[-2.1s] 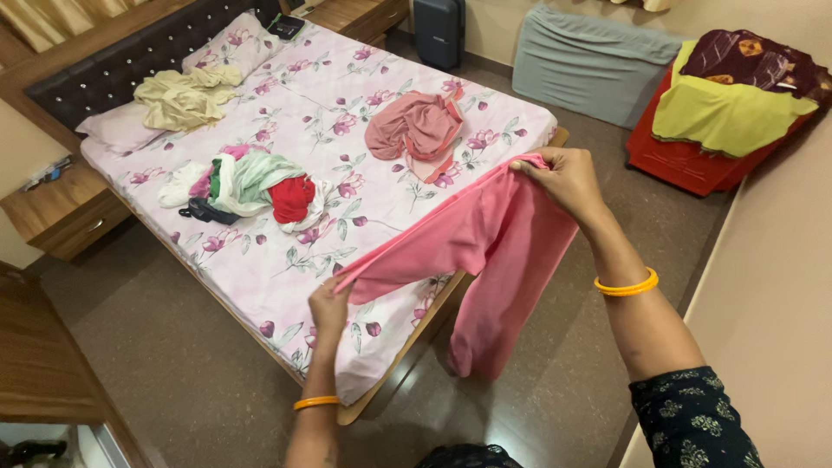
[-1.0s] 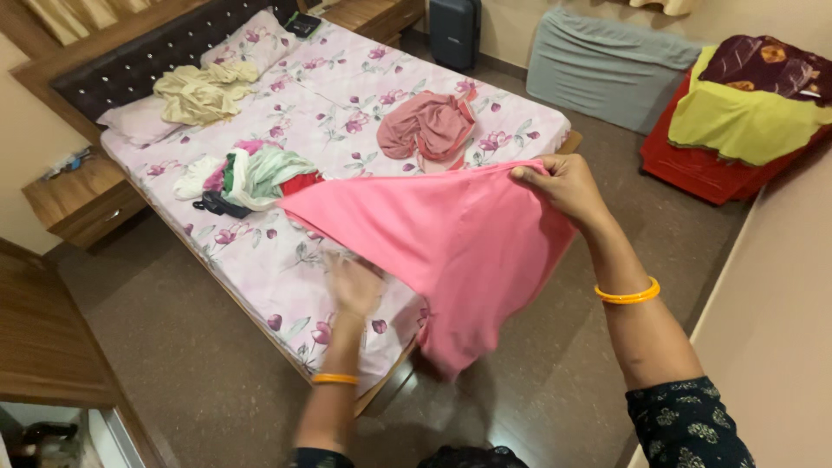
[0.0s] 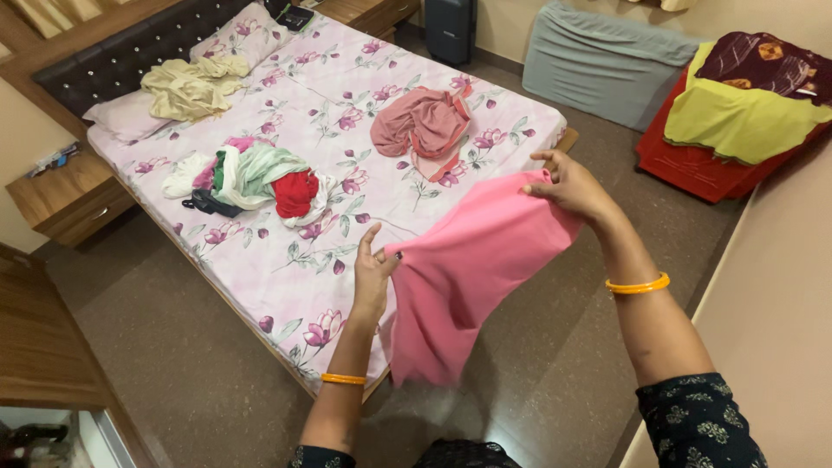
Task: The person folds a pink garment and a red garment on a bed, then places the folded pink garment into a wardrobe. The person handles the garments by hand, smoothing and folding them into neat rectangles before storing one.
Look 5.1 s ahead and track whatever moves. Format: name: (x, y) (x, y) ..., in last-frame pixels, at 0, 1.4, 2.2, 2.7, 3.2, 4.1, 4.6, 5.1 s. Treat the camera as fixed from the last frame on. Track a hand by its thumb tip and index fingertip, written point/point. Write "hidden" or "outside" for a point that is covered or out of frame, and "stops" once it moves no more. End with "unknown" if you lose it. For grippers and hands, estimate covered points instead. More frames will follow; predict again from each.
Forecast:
bright pink embroidered garment: (468, 260) (473, 284) (492, 291) (501, 311) (455, 315) (424, 296) (447, 303) (443, 307)
left hand: (399, 259)/(385, 233) (444, 331)/(456, 316) (475, 295)/(476, 287) (479, 351)/(478, 343) (384, 267)/(386, 257) (336, 250)/(337, 244) (337, 281)/(333, 277) (311, 259)/(310, 254)
right hand: (521, 190)/(530, 158) (501, 214)/(478, 204) (513, 236)/(499, 226) (531, 227)/(526, 220) (549, 221)/(545, 210) (542, 235)/(536, 237) (595, 219)/(590, 218) (564, 255)/(565, 249)

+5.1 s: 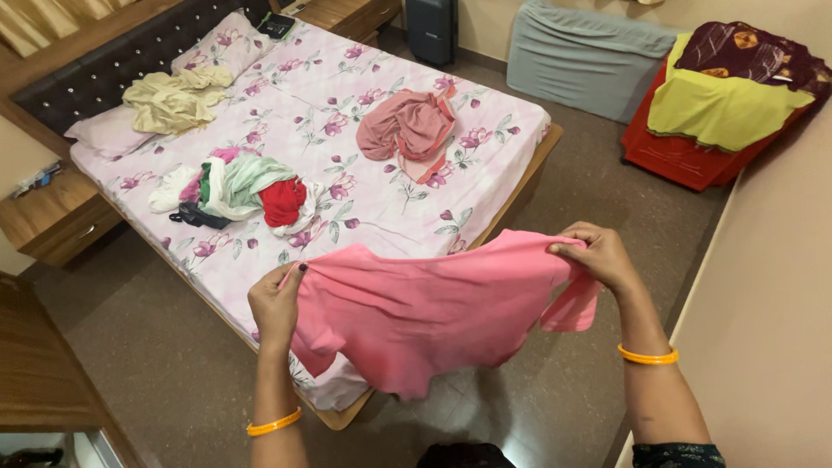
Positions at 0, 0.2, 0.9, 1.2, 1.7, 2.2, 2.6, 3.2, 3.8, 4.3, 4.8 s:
bright pink embroidered garment: (435, 309) (436, 312) (444, 328) (447, 352) (440, 339) (445, 328) (441, 329) (438, 310) (459, 274) (467, 276) (478, 292)
left hand: (302, 267)/(300, 262) (305, 276)/(307, 275) (427, 266)/(429, 265) (436, 272)/(438, 263) (435, 277)/(439, 269) (434, 278)/(443, 275) (440, 277)/(450, 276) (431, 245)/(439, 246) (411, 245)/(409, 236) (406, 266)/(426, 247) (447, 290)/(461, 285)
right hand: (554, 252)/(555, 246) (563, 252)/(561, 249) (447, 262)/(447, 259) (445, 277)/(444, 260) (448, 293)/(442, 269) (459, 291)/(460, 244) (464, 289)/(445, 256) (474, 250)/(476, 245) (477, 203)/(479, 196) (482, 200)/(482, 196) (497, 199)/(496, 193)

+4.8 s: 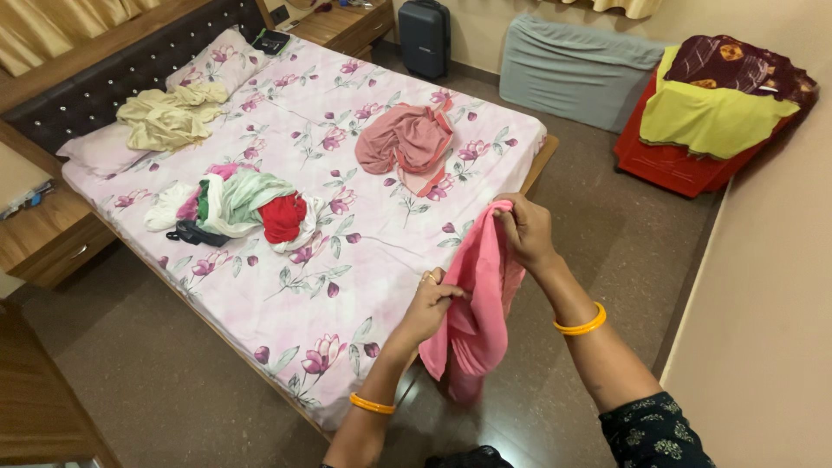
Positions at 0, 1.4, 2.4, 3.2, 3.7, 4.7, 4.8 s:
bright pink embroidered garment: (481, 302) (492, 275) (500, 250) (499, 237) (496, 238) (472, 275) (461, 283)
left hand: (449, 300)/(462, 294) (437, 338)/(444, 337) (444, 317)/(440, 317) (385, 294)/(379, 295) (332, 273)/(331, 273) (316, 310)/(327, 311) (266, 302)/(287, 299)
right hand: (497, 208)/(496, 203) (520, 166)/(519, 161) (539, 139)/(537, 136) (560, 146)/(560, 143) (555, 158)/(553, 154) (542, 182)/(539, 182) (534, 186)/(528, 187)

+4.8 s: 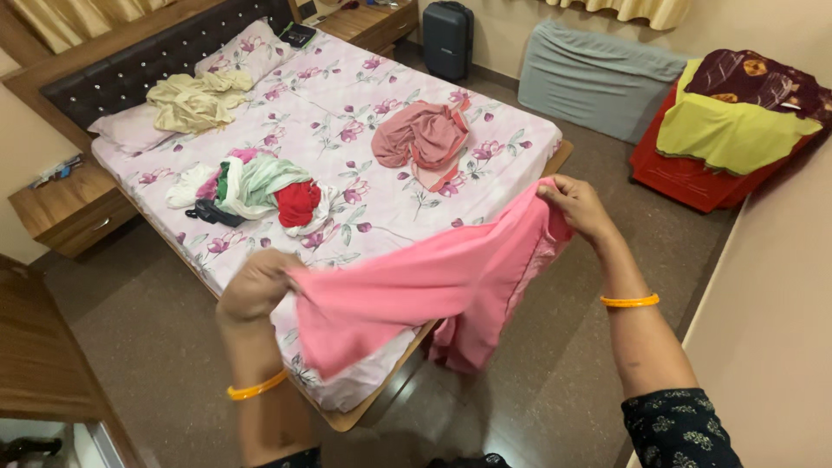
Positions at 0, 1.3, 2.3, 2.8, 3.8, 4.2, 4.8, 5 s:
bright pink embroidered garment: (462, 273) (480, 251) (485, 257) (486, 236) (503, 271) (483, 263) (420, 278) (418, 269)
left hand: (272, 274)/(292, 273) (420, 242)/(422, 238) (432, 256)/(427, 261) (438, 229)/(437, 230) (429, 277)/(436, 262) (406, 260)/(438, 252) (340, 213)/(368, 196) (332, 211)/(364, 193)
right hand: (541, 186)/(535, 187) (559, 165)/(556, 177) (540, 181)/(542, 145) (562, 125)/(571, 114) (564, 155)/(568, 130) (501, 235)/(499, 215) (471, 300)/(454, 276) (469, 282)/(452, 272)

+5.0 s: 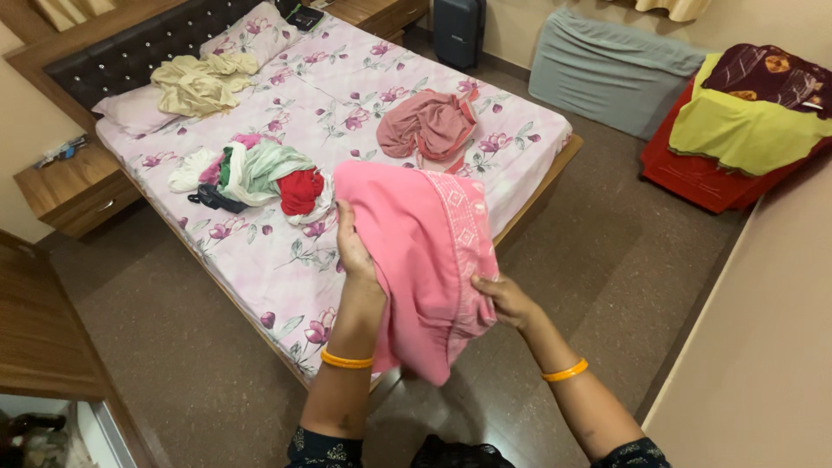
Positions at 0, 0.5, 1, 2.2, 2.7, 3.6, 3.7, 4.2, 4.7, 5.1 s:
bright pink embroidered garment: (422, 263) (451, 283) (448, 268) (460, 241) (453, 245) (452, 262) (451, 261) (459, 261) (449, 283) (459, 283)
left hand: (337, 201)/(370, 183) (413, 252)/(428, 238) (401, 227)/(410, 206) (424, 183)/(400, 146) (425, 183)/(430, 166) (421, 222)/(426, 194) (423, 221)/(427, 189) (433, 236)/(441, 197) (430, 236)/(433, 222) (440, 242)/(440, 241)
right hand: (474, 278)/(457, 266) (493, 239)/(479, 231) (489, 207)/(481, 196) (505, 178)/(502, 170) (514, 191)/(519, 156) (509, 229)/(504, 205) (510, 229)/(506, 206) (511, 245)/(509, 219) (513, 245)/(514, 234) (525, 248)/(528, 236)

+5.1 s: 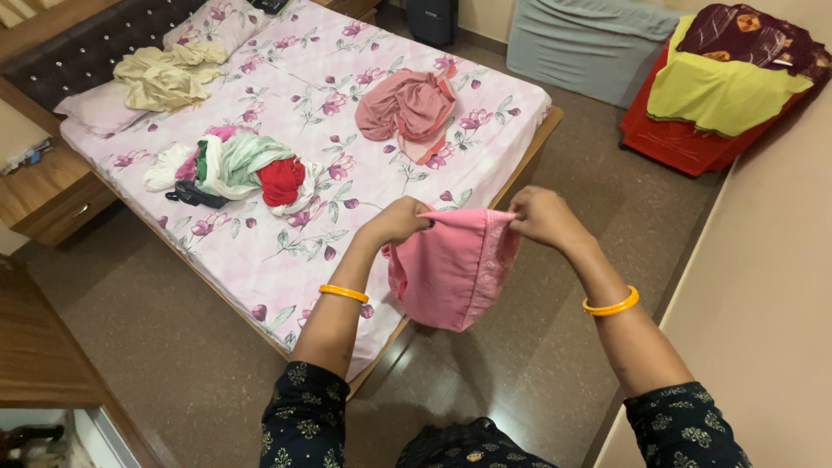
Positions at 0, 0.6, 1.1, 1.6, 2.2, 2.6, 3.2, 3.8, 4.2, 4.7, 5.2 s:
bright pink embroidered garment: (450, 264) (435, 282) (464, 292) (464, 288) (471, 279) (476, 249) (491, 195) (461, 174) (457, 196) (482, 220) (438, 245)
left hand: (427, 225)/(428, 224) (425, 231)/(430, 229) (424, 239)/(432, 233) (415, 203)/(421, 203) (428, 213)/(435, 202) (401, 178)/(397, 162) (400, 227)/(402, 220) (434, 247)/(386, 215) (421, 262)/(423, 273) (398, 236)/(439, 226) (404, 212)/(423, 203)
right hand: (513, 224)/(515, 212) (457, 256)/(436, 207) (478, 269)/(428, 253) (482, 269)/(432, 247) (492, 259)/(447, 244) (500, 215)/(457, 180) (512, 150)/(519, 110) (492, 131)/(516, 96) (477, 155)/(506, 117) (496, 224)/(526, 181) (490, 333)/(495, 304)

